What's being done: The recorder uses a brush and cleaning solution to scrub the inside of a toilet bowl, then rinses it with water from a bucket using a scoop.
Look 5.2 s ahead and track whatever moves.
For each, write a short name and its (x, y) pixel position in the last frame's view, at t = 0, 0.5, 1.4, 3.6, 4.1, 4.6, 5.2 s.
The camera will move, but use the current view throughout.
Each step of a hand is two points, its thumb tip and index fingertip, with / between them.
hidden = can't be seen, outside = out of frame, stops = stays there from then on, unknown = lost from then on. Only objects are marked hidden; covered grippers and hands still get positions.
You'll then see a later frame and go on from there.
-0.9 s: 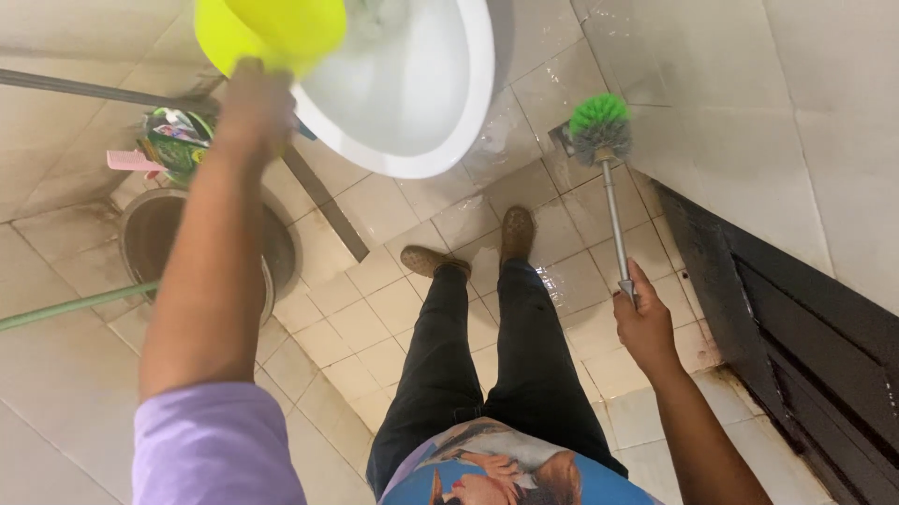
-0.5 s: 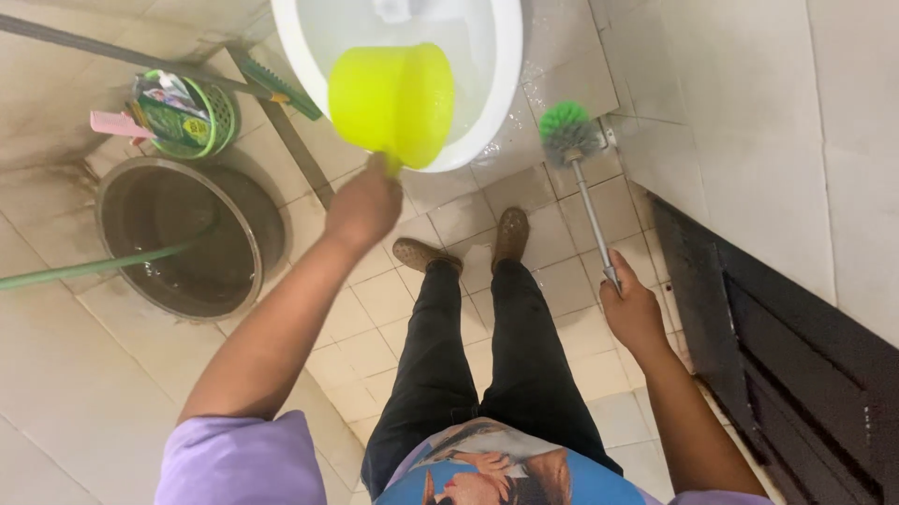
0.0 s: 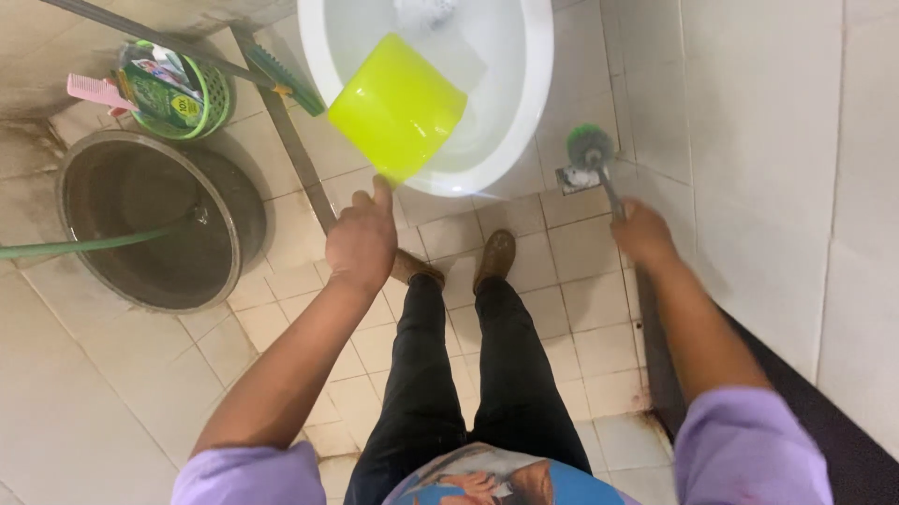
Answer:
lime-green plastic water scoop: (396, 109) (288, 198) (191, 236) outside (27, 43) (121, 80) (241, 85)
white toilet seat: hidden hidden hidden outside (349, 35) (349, 35) hidden
white toilet lid: hidden hidden hidden hidden hidden outside (493, 55)
left hand: (380, 220)/(376, 182) (321, 262)/(302, 247) (225, 262)/(222, 265) outside (1, 199)/(41, 212) (76, 264)/(120, 210) (230, 191)/(228, 157)

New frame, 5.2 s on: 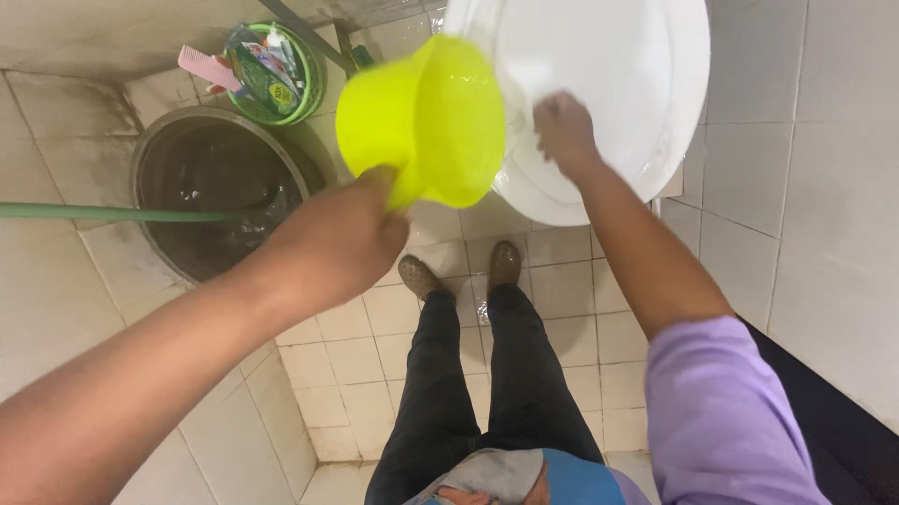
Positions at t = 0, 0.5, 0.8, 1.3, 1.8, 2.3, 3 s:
lime-green plastic water scoop: (420, 123) (408, 54) (389, 56) (384, 57) (380, 57) (240, 228) (243, 232)
left hand: (399, 218)/(386, 182) (374, 88)/(370, 74) (368, 82)/(358, 71) (438, 58)/(439, 46) (386, 162)/(377, 112) (268, 282)/(258, 265) (240, 275)/(249, 277)

